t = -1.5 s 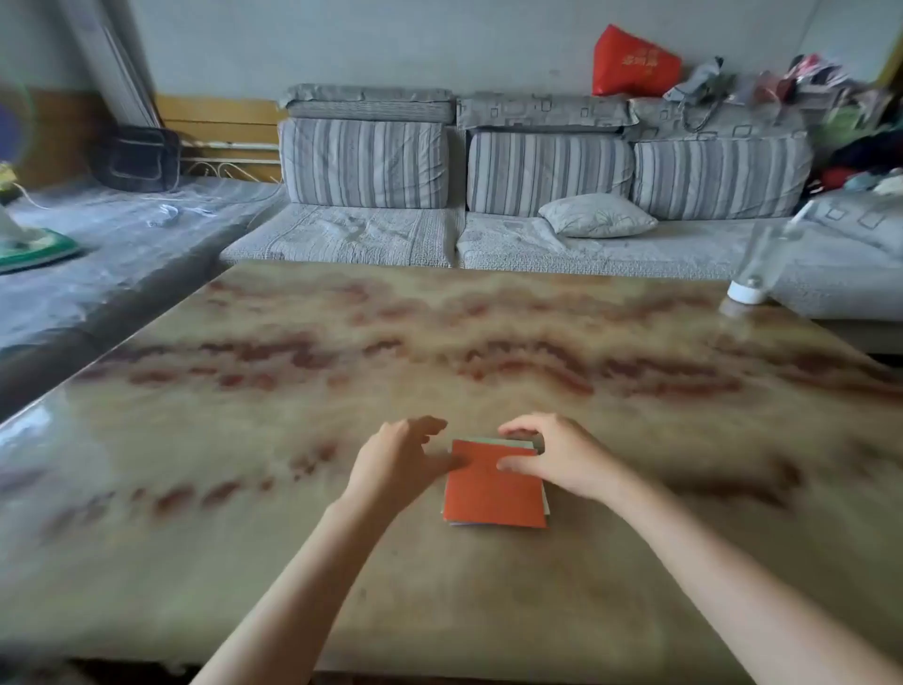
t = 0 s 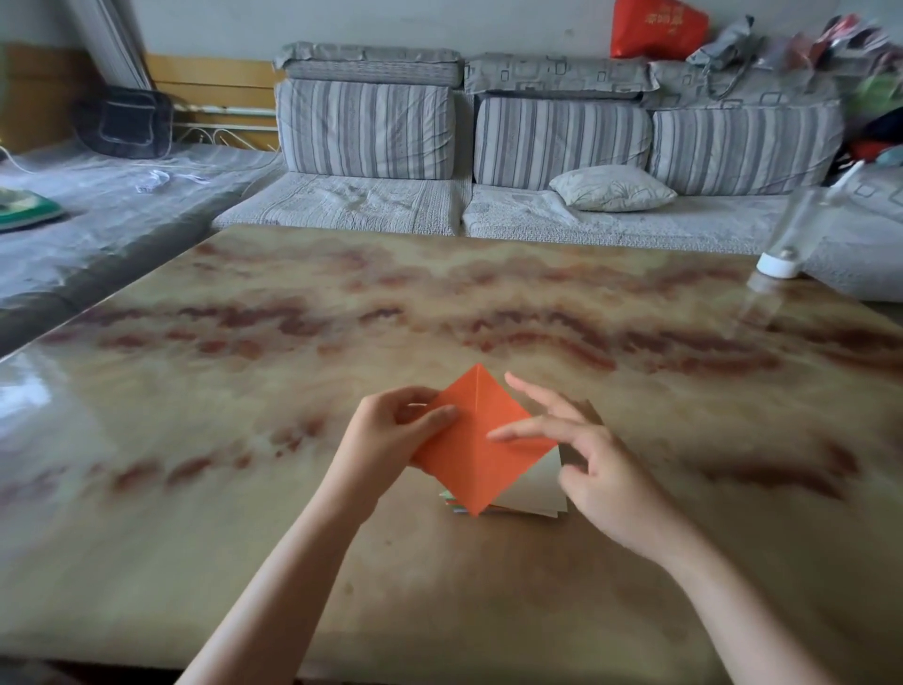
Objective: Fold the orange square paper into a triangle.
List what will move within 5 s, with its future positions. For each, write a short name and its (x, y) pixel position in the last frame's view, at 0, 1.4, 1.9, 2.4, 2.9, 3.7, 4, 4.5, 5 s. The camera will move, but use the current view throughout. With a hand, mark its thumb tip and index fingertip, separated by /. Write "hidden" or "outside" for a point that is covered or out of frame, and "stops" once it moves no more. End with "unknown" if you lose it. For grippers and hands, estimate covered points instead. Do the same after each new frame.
orange square paper: (478, 438) (516, 435) (504, 404) (502, 399) (497, 392) (506, 402) (515, 400) (526, 390) (533, 385)
left hand: (455, 409)/(458, 405) (525, 456)/(515, 436) (507, 427)/(496, 417) (508, 419)/(495, 410) (504, 413)/(491, 404) (512, 425)/(496, 418) (510, 438)/(497, 430) (501, 437)/(481, 431) (513, 445)/(473, 431)
right hand: (570, 473)/(486, 439) (526, 410)/(534, 413) (511, 435)/(509, 441) (525, 419)/(517, 431) (549, 401)/(535, 410) (515, 423)/(518, 426) (521, 419)/(525, 421) (535, 405)/(540, 409) (546, 402)/(550, 411)

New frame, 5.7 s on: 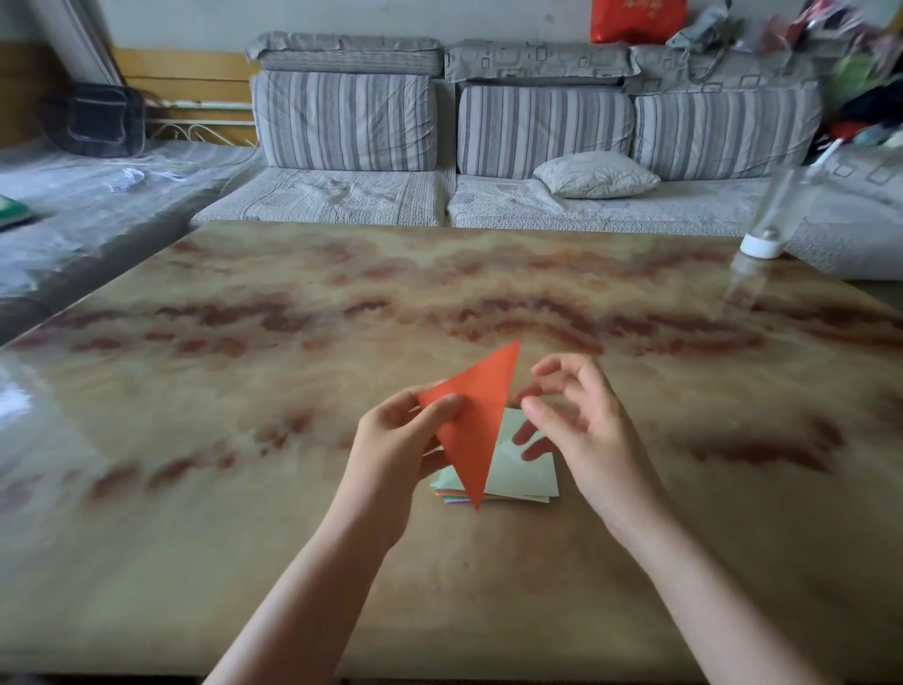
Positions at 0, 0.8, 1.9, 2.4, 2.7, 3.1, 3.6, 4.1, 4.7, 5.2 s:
orange square paper: (473, 417) (505, 403) (513, 433) (529, 440) (525, 428) (517, 420) (512, 450) (493, 450) (412, 397) (513, 432)
left hand: (458, 403)/(469, 397) (472, 392)/(500, 407) (485, 388)/(477, 376) (490, 399)/(486, 389) (491, 395)/(484, 376) (477, 391)/(470, 371) (503, 399)/(505, 401) (482, 388)/(481, 413) (393, 349)/(407, 375) (490, 398)/(503, 411)
right hand: (518, 405)/(528, 378) (519, 396)/(525, 380) (505, 402)/(500, 406) (510, 401)/(505, 411) (526, 389)/(512, 395) (523, 390)/(507, 398) (508, 408)/(503, 420) (494, 421)/(491, 433) (530, 451)/(528, 469) (532, 429)/(536, 419)

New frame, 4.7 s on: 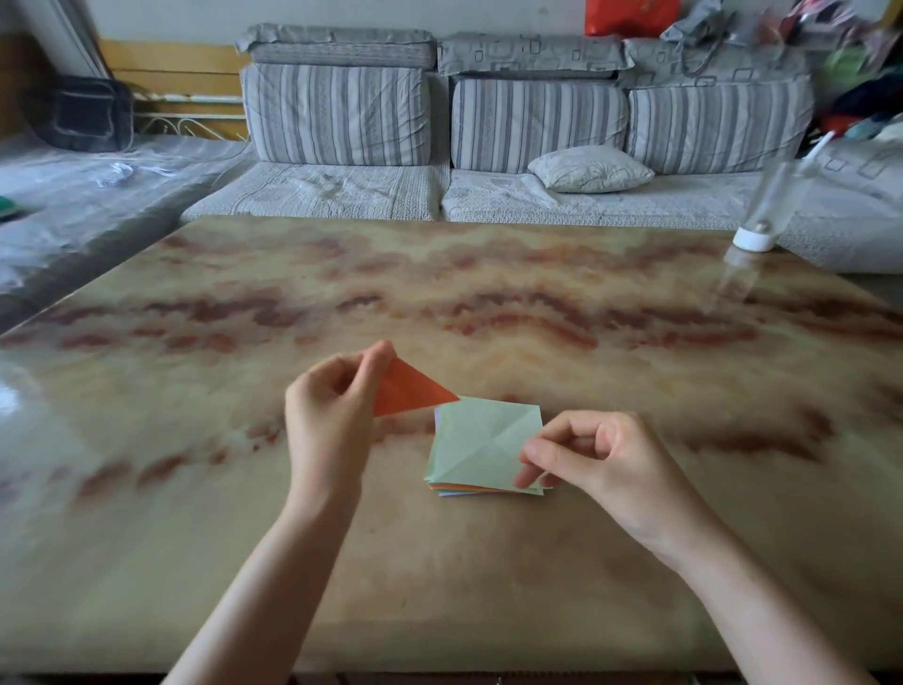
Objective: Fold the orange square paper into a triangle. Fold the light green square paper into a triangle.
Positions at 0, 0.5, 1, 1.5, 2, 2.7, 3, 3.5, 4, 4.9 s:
orange square paper: (404, 390) (505, 423) (592, 400) (607, 389) stops
light green square paper: (487, 446) (487, 446) (488, 444) (499, 448) (495, 417) (498, 399) (510, 397) (502, 414) (503, 417) (495, 393)
left hand: (385, 342)/(400, 368) (484, 391)/(496, 404) (473, 440)/(438, 395) (465, 422)/(451, 394) (478, 394)/(468, 379) (463, 390)/(485, 398) (502, 395)/(499, 394) (475, 396)/(491, 389) (503, 411)/(500, 392) (510, 416)/(495, 397)
right hand: (523, 444)/(522, 462) (525, 422)/(529, 412) (608, 398)/(612, 392) (582, 362)/(576, 361) (523, 396)/(531, 370) (514, 404)/(508, 402) (519, 397)/(537, 374) (525, 392)/(535, 381) (518, 394)/(530, 385) (510, 410)/(512, 413)

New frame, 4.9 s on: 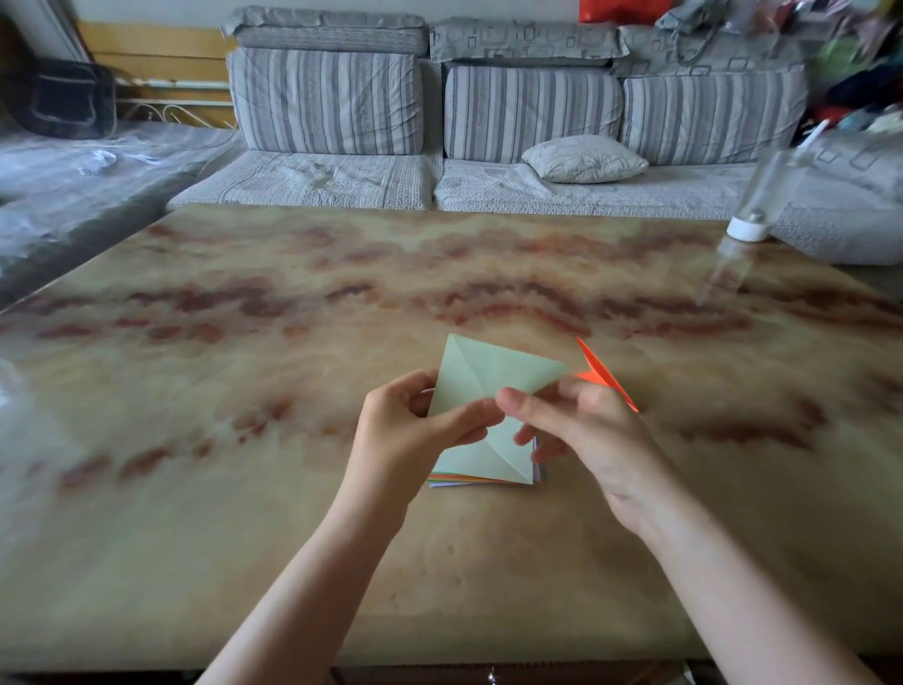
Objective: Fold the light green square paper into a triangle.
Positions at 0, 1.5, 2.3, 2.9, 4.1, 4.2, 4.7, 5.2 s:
light green square paper: (485, 379) (489, 378) (500, 388) (507, 388) (521, 371) (522, 371) (566, 351) (509, 405)
left hand: (502, 405)/(487, 386) (510, 403)/(491, 386) (519, 413)/(505, 393) (525, 430)/(518, 408) (493, 419)/(501, 413) (492, 422)/(500, 410) (457, 416)/(458, 399) (467, 387)/(473, 381)
right hand: (502, 399)/(504, 402) (492, 391)/(504, 403) (507, 381)/(505, 382) (514, 375)/(511, 380) (520, 395)/(525, 402) (521, 395)/(524, 402) (559, 372)/(570, 382) (520, 421)/(509, 416)

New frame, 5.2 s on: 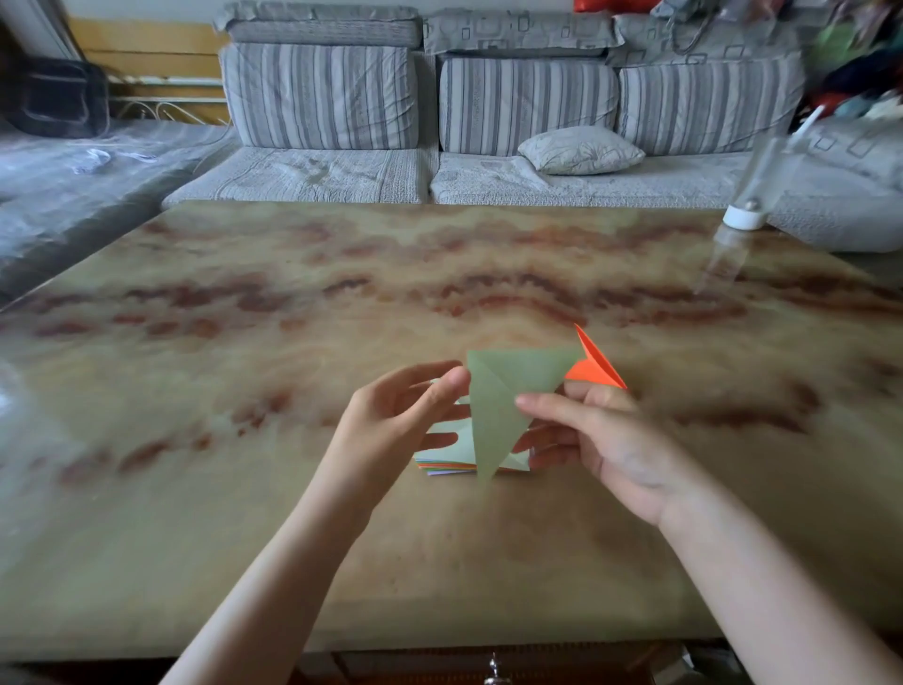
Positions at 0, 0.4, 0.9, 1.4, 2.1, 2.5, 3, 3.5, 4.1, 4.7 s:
light green square paper: (505, 393) (486, 410) (493, 375) (478, 423) (488, 418) (489, 415) (497, 412) (508, 434) (507, 408) (501, 400)
left hand: (463, 374)/(469, 369) (466, 403)/(463, 393) (467, 393)/(484, 401) (470, 372)/(470, 342) (476, 369)/(469, 355) (473, 366)/(467, 350) (477, 361)/(467, 335) (496, 390)/(492, 390) (486, 368)/(483, 381) (476, 366)/(476, 380)
right hand: (516, 408)/(505, 403) (512, 398)/(521, 374) (516, 389)/(508, 386) (494, 407)/(492, 389) (488, 397)/(486, 396) (494, 390)/(488, 390) (505, 383)/(495, 377) (493, 400)/(493, 400) (510, 375)/(506, 375) (505, 382)/(496, 396)

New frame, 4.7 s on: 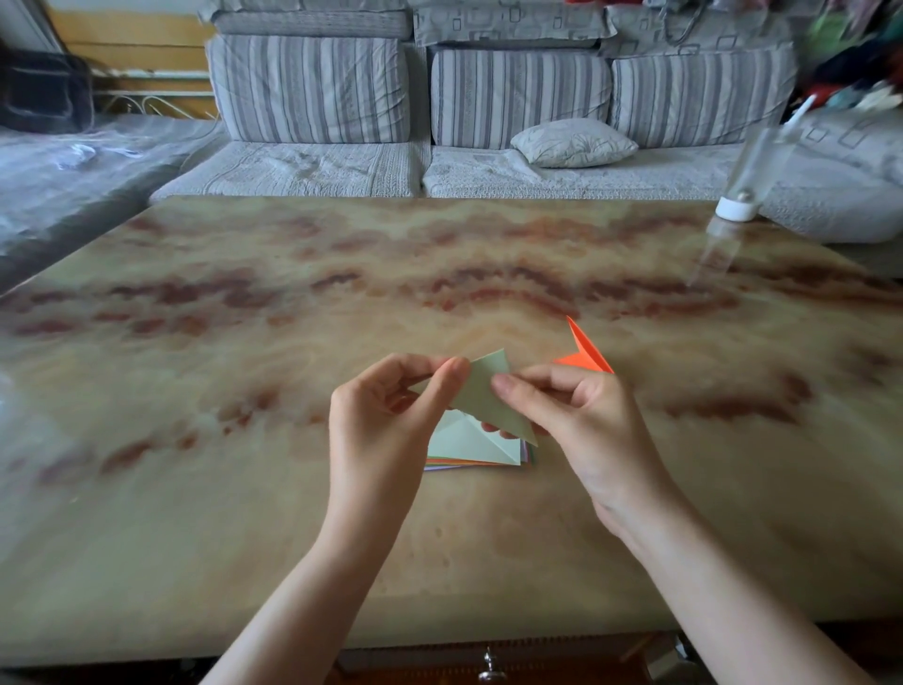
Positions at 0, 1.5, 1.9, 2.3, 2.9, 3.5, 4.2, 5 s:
light green square paper: (490, 394) (454, 410) (439, 400) (444, 400) (558, 381) (576, 404) (576, 404) hidden
light green square paper: (468, 442) (468, 442) (468, 442) (468, 442) (468, 442) (461, 416) (459, 375) (482, 384)
left hand: (464, 360)/(464, 374) (449, 354)/(448, 375) (425, 343)/(425, 370) (428, 346)/(431, 378) (422, 378)/(427, 389) (439, 418)/(420, 385) (423, 370)/(444, 374) (472, 399)/(470, 382)
right hand: (494, 376)/(484, 390) (482, 417)/(477, 435) (495, 426)/(486, 448) (514, 383)/(499, 407) (590, 381)/(587, 388) (607, 364)/(600, 367) (503, 406)/(509, 405) (519, 371)/(516, 379)

